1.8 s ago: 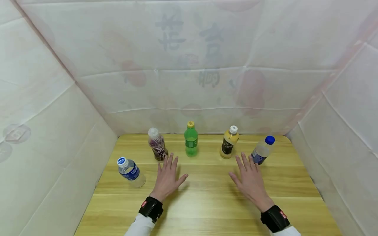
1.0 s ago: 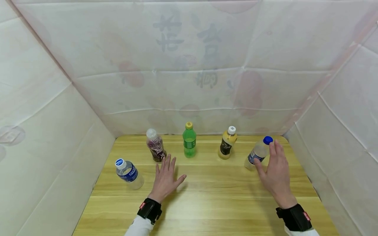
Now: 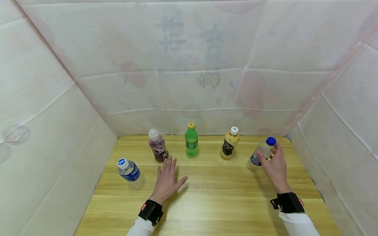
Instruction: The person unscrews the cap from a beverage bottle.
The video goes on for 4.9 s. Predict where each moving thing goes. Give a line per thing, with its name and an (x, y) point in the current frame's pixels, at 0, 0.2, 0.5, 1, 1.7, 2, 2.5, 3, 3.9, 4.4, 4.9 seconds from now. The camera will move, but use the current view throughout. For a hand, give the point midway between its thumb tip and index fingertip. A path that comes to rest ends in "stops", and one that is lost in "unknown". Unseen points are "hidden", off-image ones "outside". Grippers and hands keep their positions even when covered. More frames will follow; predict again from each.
clear plastic bottle with blue label: (260, 155) (260, 155) (260, 155) (252, 160) (227, 161) (220, 161) (213, 162) (211, 163) (201, 164) (195, 170) (197, 172)
blue bottle cap: (271, 141) (271, 141) (271, 141) (267, 145) (246, 145) (240, 145) (233, 146) (230, 147) (218, 152) (213, 160) (216, 163)
right hand: (267, 147) (266, 148) (266, 148) (258, 154) (235, 153) (228, 154) (220, 154) (216, 156) (226, 158) (225, 159) (216, 159)

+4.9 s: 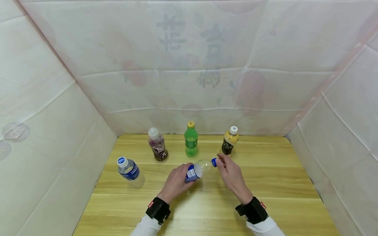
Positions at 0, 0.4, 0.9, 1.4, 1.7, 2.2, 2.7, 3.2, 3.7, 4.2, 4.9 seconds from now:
left hand: (191, 175) (193, 175) (194, 175) (196, 177) (198, 177) stops

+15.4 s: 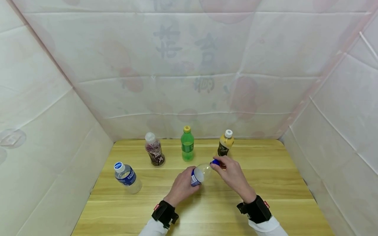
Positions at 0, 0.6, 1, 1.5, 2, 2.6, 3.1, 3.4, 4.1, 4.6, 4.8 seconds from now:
blue bottle cap: (216, 162) (217, 161) (221, 160) (233, 168) (232, 178) (231, 181) (231, 182) (231, 183) hidden hidden hidden
left hand: (196, 179) (194, 179) (194, 179) (190, 177) (190, 176) (190, 176) (190, 176) (190, 176) (199, 176) (203, 176) (203, 176)
right hand: (210, 164) (212, 164) (217, 163) (228, 171) (229, 181) (227, 185) (226, 186) (227, 185) (215, 164) (209, 168) (208, 170)

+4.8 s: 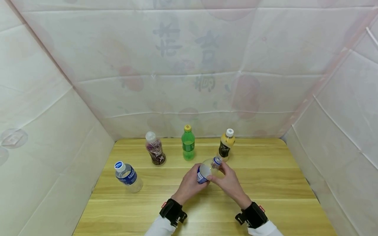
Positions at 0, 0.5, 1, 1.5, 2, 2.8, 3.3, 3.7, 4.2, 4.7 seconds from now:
clear plastic bottle with blue label: (205, 172) (205, 172) (218, 169) (243, 161) (251, 155) (249, 152) stops
left hand: (204, 175) (205, 175) (198, 174) (187, 174) (182, 174) stops
right hand: (209, 169) (208, 169) (222, 163) (247, 156) (255, 147) (254, 144) (255, 144) (258, 144) (269, 141) (255, 141)

